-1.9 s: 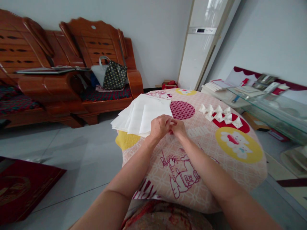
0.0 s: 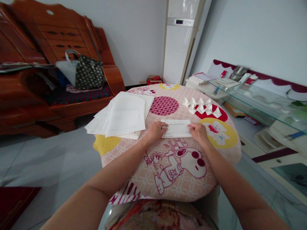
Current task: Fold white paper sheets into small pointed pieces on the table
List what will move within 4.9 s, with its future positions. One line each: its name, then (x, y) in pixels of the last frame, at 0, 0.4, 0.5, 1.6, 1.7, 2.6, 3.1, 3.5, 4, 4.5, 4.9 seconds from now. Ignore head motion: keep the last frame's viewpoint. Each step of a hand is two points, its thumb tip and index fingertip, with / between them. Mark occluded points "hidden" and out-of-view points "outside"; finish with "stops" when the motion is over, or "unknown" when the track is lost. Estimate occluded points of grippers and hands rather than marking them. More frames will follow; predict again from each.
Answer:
left hand: (165, 128)/(167, 126) (164, 129)/(166, 124) (164, 129)/(165, 124) (164, 128)/(164, 123) (165, 128)/(165, 125) (177, 138)/(178, 128) (177, 138)/(178, 127) (177, 138)/(178, 127) (177, 137)/(178, 127) (170, 137)/(173, 127) (158, 134)/(169, 127)
right hand: (190, 129)/(187, 126) (191, 128)/(188, 126) (191, 128)/(189, 125) (191, 128)/(188, 125) (191, 128)/(188, 126) (195, 126)/(194, 126) (182, 137)/(182, 138) (188, 138)/(188, 140) (186, 132)/(186, 133) (182, 136)/(183, 136) (186, 132)/(186, 132)

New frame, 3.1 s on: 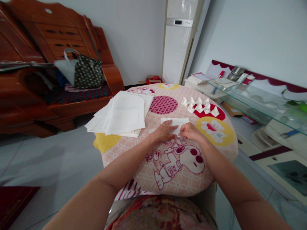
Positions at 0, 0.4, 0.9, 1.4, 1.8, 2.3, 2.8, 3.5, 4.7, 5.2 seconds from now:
white printed paper sheet: (176, 126) (177, 126) (176, 127) (175, 127) (175, 127) (178, 125) (176, 122) (184, 140) (173, 155) (173, 154)
left hand: (176, 136)/(177, 126) (176, 136)/(177, 126) (176, 136)/(177, 126) (169, 136)/(172, 126) (157, 132)/(168, 125) (165, 132)/(169, 125) (168, 122)/(166, 117) (160, 118)/(165, 114) (175, 130)/(172, 132) (174, 129)/(173, 129)
right hand: (181, 135)/(181, 137) (187, 137)/(187, 138) (185, 130)/(185, 132) (181, 134)/(182, 134) (185, 130)/(185, 131) (192, 124)/(191, 124) (185, 122)/(188, 125) (186, 115)/(185, 115) (175, 131)/(179, 134) (175, 130)/(178, 133)

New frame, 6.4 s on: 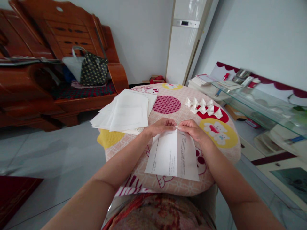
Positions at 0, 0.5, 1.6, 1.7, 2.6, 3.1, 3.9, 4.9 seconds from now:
white printed paper sheet: (174, 154) (180, 137) (184, 136) (185, 136) (194, 139) (203, 138) (201, 133) (201, 133)
white half sheet with sparse print: hidden hidden hidden hidden (171, 133) (171, 132) (167, 118) (161, 109)
left hand: (177, 130)/(175, 129) (171, 127)/(176, 123) (173, 129)/(172, 121) (173, 129)/(172, 121) (173, 129)/(172, 121) (173, 129)/(172, 121) (162, 125)/(170, 117) (162, 110)/(165, 102)
right hand: (178, 129)/(181, 132) (193, 128)/(194, 126) (198, 124)/(199, 130) (198, 128)/(200, 134) (200, 141)/(200, 139) (207, 145)/(207, 138) (207, 137)/(208, 131) (207, 137)/(208, 132)

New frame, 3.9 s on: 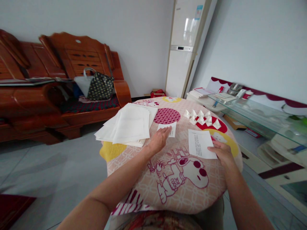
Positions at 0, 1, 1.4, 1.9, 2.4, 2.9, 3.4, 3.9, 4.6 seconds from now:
white printed paper sheet: (201, 144) (201, 143) (201, 144) (201, 144) (189, 140) (180, 142) (184, 136) (177, 140) (175, 139)
white half sheet with sparse print: (167, 130) (162, 121) (159, 119) (156, 121) stops
left hand: (163, 136)/(171, 128) (163, 122)/(166, 114) (160, 119)/(163, 112) (162, 128)/(163, 119) (174, 153)/(186, 136) (171, 145)/(167, 148) (172, 131)/(173, 133) (169, 148)/(170, 151) (165, 136)/(165, 128)
right hand: (207, 147)/(208, 142) (208, 147)/(208, 142) (207, 147)/(208, 142) (206, 148)/(206, 143) (192, 145)/(190, 138) (189, 149)/(185, 142) (190, 137)/(191, 142) (187, 148)/(186, 149) (184, 138)/(185, 144)

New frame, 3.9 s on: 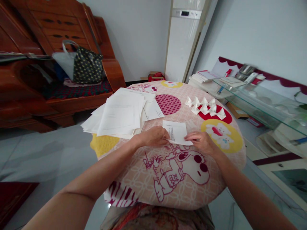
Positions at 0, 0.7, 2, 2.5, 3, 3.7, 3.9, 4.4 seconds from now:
left hand: (167, 141)/(168, 143) (164, 127)/(163, 117) (164, 126)/(162, 117) (164, 127)/(165, 120) (172, 131)/(176, 128) (173, 135)/(177, 130) (172, 135)/(177, 131) (171, 135)/(177, 128)
right hand: (187, 141)/(186, 142) (183, 129)/(185, 135) (185, 129)/(187, 135) (185, 129)/(187, 134) (184, 129)/(187, 134) (180, 135)/(178, 138) (177, 137)/(177, 138) (192, 140)/(193, 140)

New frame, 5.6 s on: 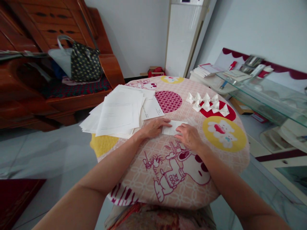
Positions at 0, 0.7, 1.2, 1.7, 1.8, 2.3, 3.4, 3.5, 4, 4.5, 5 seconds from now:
left hand: (158, 128)/(171, 126) (169, 135)/(174, 127) (171, 133)/(169, 135) (167, 136)/(170, 138) (167, 134)/(168, 136) (166, 129)/(167, 120) (165, 128)/(165, 118) (165, 128)/(165, 117) (165, 127)/(167, 116) (170, 131)/(174, 125) (163, 132)/(174, 127)
right hand: (176, 135)/(177, 134) (175, 135)/(173, 137) (180, 132)/(178, 135) (181, 136)/(183, 140) (181, 135)/(184, 139) (179, 129)/(178, 124) (180, 130)/(177, 128) stops

